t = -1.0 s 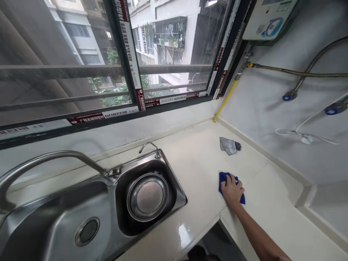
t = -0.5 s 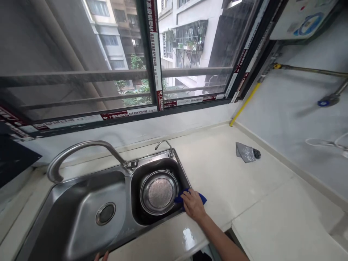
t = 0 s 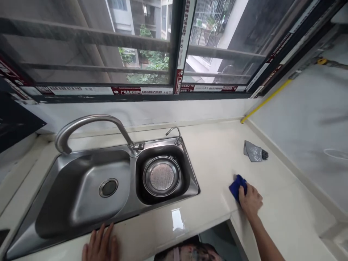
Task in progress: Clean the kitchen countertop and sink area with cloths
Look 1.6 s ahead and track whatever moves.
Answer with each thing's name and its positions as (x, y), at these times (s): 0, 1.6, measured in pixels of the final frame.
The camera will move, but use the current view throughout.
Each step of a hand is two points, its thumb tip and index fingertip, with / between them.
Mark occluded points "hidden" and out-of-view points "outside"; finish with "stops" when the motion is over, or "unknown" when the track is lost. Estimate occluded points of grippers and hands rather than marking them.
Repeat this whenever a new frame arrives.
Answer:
blue cleaning cloth: (239, 188) (177, 221)
left hand: (114, 239)/(111, 226) (107, 257)/(89, 250)
right hand: (239, 186)/(244, 182) (172, 227)/(166, 217)

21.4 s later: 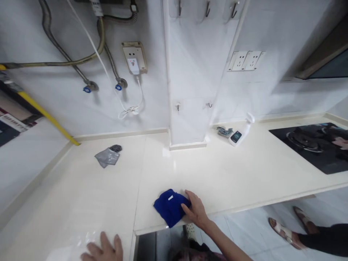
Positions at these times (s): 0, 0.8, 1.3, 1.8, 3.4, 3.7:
blue cleaning cloth: (171, 207) (177, 198) (176, 197) (179, 192) (178, 186) (179, 186)
right hand: (183, 203)/(184, 190) (191, 188)/(190, 183) (184, 196)/(179, 188) (198, 188)/(196, 189) (202, 193)/(196, 190) (204, 186)/(198, 185)

